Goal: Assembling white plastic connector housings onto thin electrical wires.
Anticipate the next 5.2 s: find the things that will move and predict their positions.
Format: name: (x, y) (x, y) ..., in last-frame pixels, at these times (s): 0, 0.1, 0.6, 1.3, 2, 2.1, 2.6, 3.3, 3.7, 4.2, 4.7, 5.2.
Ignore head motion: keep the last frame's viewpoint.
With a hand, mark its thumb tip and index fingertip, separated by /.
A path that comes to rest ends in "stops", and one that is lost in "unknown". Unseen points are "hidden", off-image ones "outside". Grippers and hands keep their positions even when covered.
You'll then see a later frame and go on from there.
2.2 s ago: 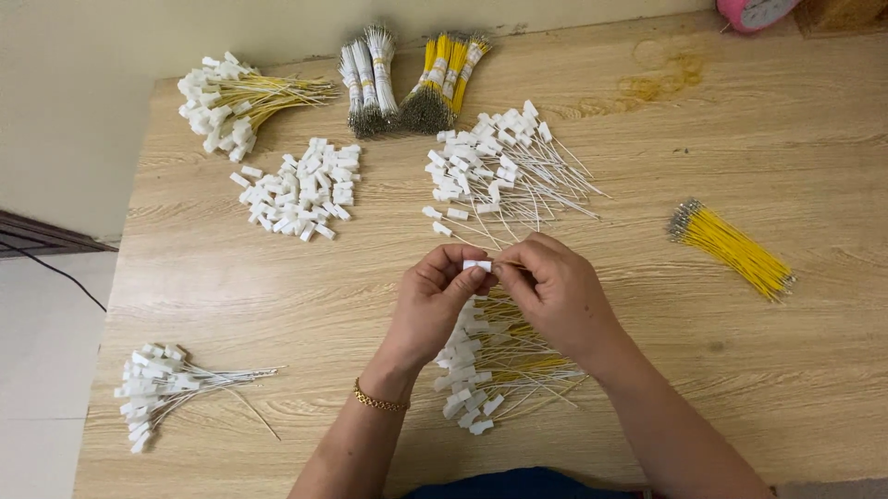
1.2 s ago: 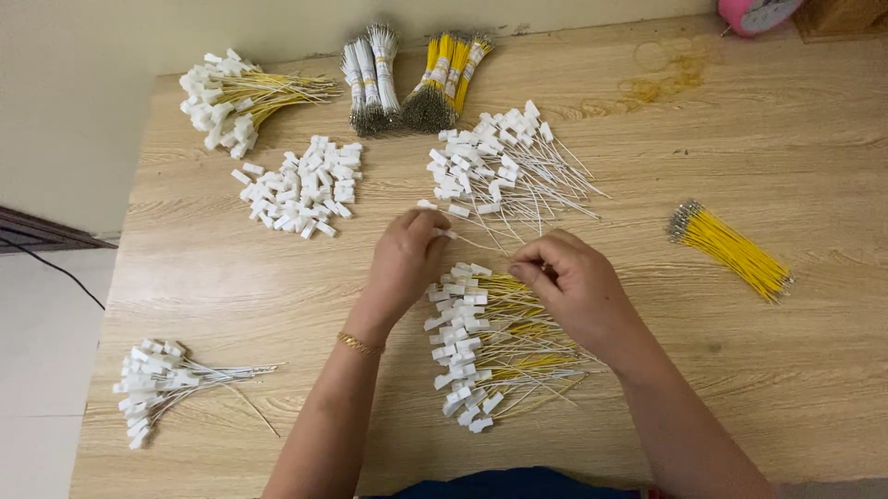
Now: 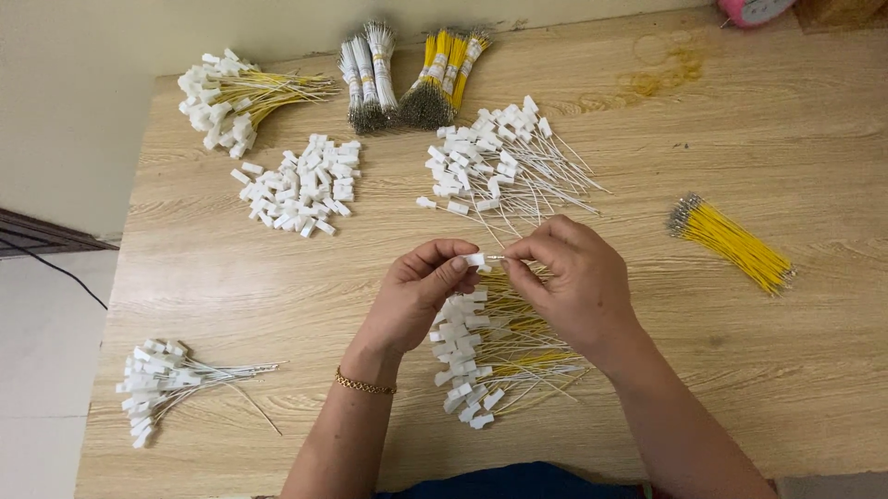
small bunch of yellow wires: hidden hidden hidden hidden hidden hidden (732, 214) (779, 191) (563, 232) (522, 243) (523, 246) (503, 264)
white connector with wire: (473, 259) (481, 262) (475, 257) (485, 268) (476, 284) hidden hidden hidden hidden hidden hidden hidden
white connector with wire: (426, 202) (426, 202) (426, 202) (426, 202) (426, 202) (426, 202) (425, 200) (437, 204) (465, 236) (470, 247) (476, 252) (474, 262)
left hand: (459, 261)/(470, 252) (466, 265)/(477, 256) (455, 254)/(470, 245) (468, 265)/(479, 258) (464, 296)/(471, 280) (471, 305)/(475, 280) (428, 207)/(420, 176) (440, 215)/(442, 207) (469, 244)/(472, 227) (467, 250)/(476, 236) (477, 257)/(485, 240) (480, 264)/(490, 253)
right hand: (507, 264)/(513, 257) (507, 268)/(511, 260) (510, 267)/(511, 258) (504, 272)/(509, 269) (562, 269)/(559, 278) (642, 239)/(643, 238) (729, 212)/(734, 213) (737, 198)/(738, 194) (534, 246)/(529, 236) (509, 255)/(512, 237) (506, 258)/(509, 248) (512, 267)/(503, 259)

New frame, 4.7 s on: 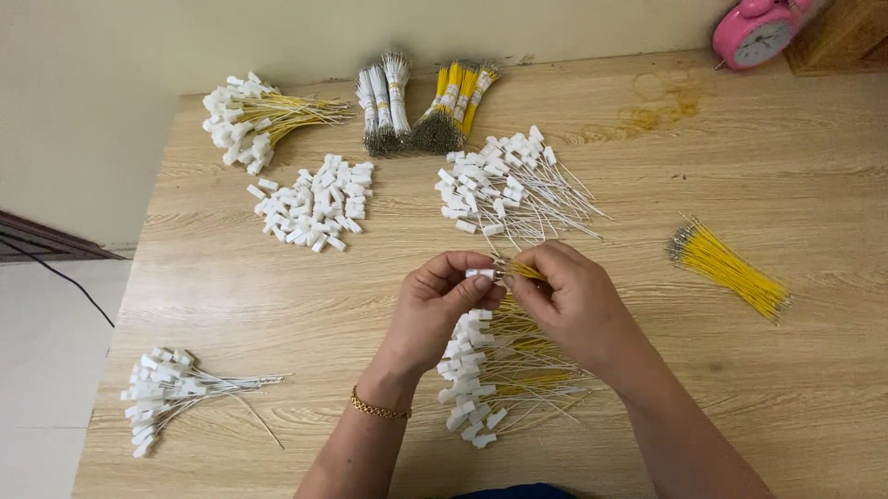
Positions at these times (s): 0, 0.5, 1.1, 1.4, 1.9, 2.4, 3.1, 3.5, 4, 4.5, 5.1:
bundle of white wires with white connectors: (179, 392) (179, 392) (179, 392) (179, 392) (179, 392) (151, 373) (175, 369) (123, 369) (103, 340) (129, 361) (155, 382)
small bunch of yellow wires: (527, 270) (507, 287) (590, 235) (552, 257) (562, 261) (565, 271) (562, 272) (567, 271) (562, 269) (560, 271) (582, 267)
white connector with wire: (480, 274) (477, 284) (422, 297) stops
left hand: (482, 279)/(489, 264) (484, 286)/(494, 275) (467, 294)/(471, 276) (452, 223)/(457, 209) (445, 219)/(447, 198) (157, 397)/(171, 348) (190, 376)/(191, 348) (126, 363)/(112, 366) (96, 321)/(119, 329) unknown
right hand: (511, 281)/(513, 271) (515, 290)/(507, 282) (579, 241)/(584, 236) (531, 266)/(531, 268) (543, 268)/(544, 263) (547, 276)/(549, 275) (545, 283)/(543, 288) (551, 279)/(547, 280) (546, 279)/(544, 280) (545, 285)/(542, 284) (568, 276)/(567, 275)

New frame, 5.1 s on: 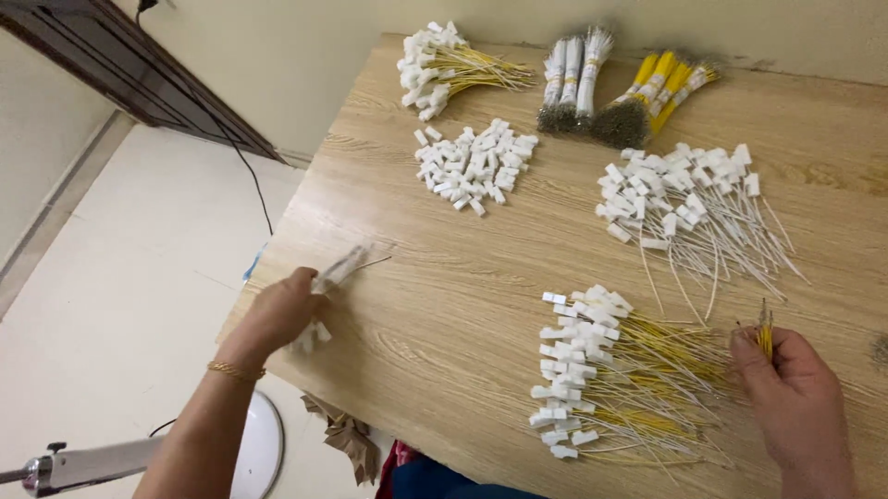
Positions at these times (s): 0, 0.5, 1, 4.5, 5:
bundle of white wires with white connectors: (319, 291) (330, 277) (330, 277) hidden hidden
small bunch of yellow wires: (764, 340) (769, 348) (766, 343) (812, 351) (828, 364)
left hand: (318, 296)/(309, 284) (322, 280)/(318, 283) (327, 278)/(323, 277) unknown
right hand: (742, 343)/(738, 341) (746, 349)/(738, 347) (743, 344)/(740, 344) (774, 347)/(772, 340) (786, 363)/(785, 351)

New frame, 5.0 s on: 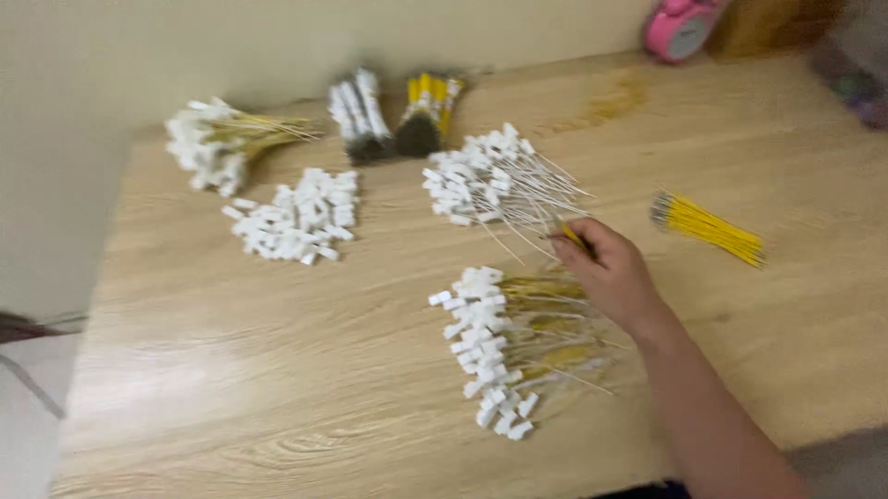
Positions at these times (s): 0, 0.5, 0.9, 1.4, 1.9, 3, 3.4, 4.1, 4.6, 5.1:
pile of yellow and white wires with connectors: (513, 347) (513, 347) (483, 348) (478, 361) (304, 407) (211, 410) stops
small bunch of yellow wires: (573, 236) (580, 267) (591, 272) (486, 260) (481, 258) (531, 237) (504, 269) (480, 271) (470, 266) (471, 269)
white connector with wire: (438, 298) (438, 298) (438, 298) (401, 329) hidden hidden hidden hidden hidden hidden
white connector with wire: (487, 216) (487, 216) (487, 216) (487, 216) (487, 216) (447, 239) (453, 284) (439, 287) (448, 275) (452, 277)
right hand: (554, 248)/(551, 242) (564, 278)/(561, 277) (574, 285)/(569, 281) (481, 270)/(485, 263) (484, 266)/(488, 255) (510, 255)/(515, 257) (487, 284)/(484, 275) (469, 287)/(469, 283) (462, 278)/(465, 280) (464, 282)/(467, 286)

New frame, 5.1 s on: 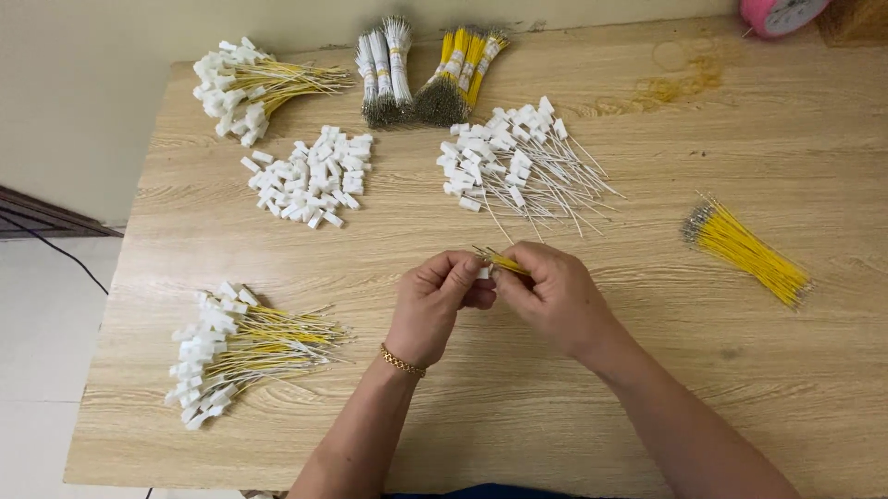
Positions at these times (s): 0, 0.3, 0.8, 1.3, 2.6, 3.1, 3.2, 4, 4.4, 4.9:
small bunch of yellow wires: (508, 263) (544, 244) (583, 220) (574, 225) (524, 266) (521, 268) (515, 267) (571, 211) (560, 223) (543, 240)
white connector with wire: (483, 273) (478, 297) (473, 310) stops
white connector with wire: hidden hidden (514, 188) (501, 201) (490, 265) (493, 272) (496, 277) (487, 322) stops
white connector with wire: hidden hidden hidden hidden hidden hidden hidden (479, 175) (472, 207) (498, 245)
left hand: (468, 260)/(485, 265) (477, 289)/(479, 292) (510, 208)/(522, 200) (503, 207)/(505, 201) (469, 260)/(486, 255) (480, 269)/(486, 265) (484, 273)/(487, 270) (477, 184)/(485, 178) (475, 227)/(472, 212) (496, 249)/(504, 249)
right hand: (497, 277)/(501, 280) (528, 260)/(527, 265) (569, 230)/(569, 232) (545, 230)/(539, 228) (509, 280)/(511, 268) (510, 275)/(517, 271) (508, 279)/(513, 277) (547, 219)/(541, 216) (532, 230)/(529, 226) (525, 250)/(519, 249)

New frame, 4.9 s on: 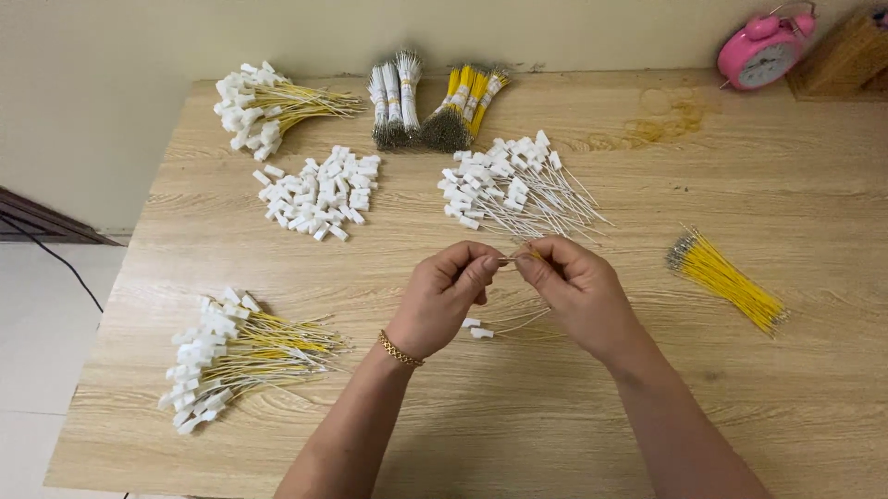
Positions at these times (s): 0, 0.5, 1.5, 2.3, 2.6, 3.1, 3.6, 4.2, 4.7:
small bunch of yellow wires: (536, 256) (542, 271) (538, 271) (516, 286) (510, 300) (537, 259) (537, 279) (552, 272) (546, 278)
white connector with wire: (495, 259) (495, 268) (493, 277) (494, 292) (484, 307) (485, 318) stops
white connector with wire: (469, 222) (469, 222) (469, 222) (469, 222) (468, 224) (471, 239) (492, 265) (488, 278) (491, 283)
left hand: (493, 264)/(500, 265) (494, 268)/(499, 274) (475, 267)/(492, 267) (483, 283)/(496, 285) (466, 230)/(467, 218) (471, 241)/(470, 236) (483, 269)/(492, 268) (473, 266)/(489, 274) (468, 265)/(486, 275)
right hand: (519, 265)/(513, 265) (515, 279)/(512, 272) (516, 281)/(517, 274) (505, 291)/(507, 290) (511, 307)/(512, 315) (526, 269)/(525, 269) (516, 279)/(515, 278) (525, 281)/(524, 277) (521, 290)/(522, 285)

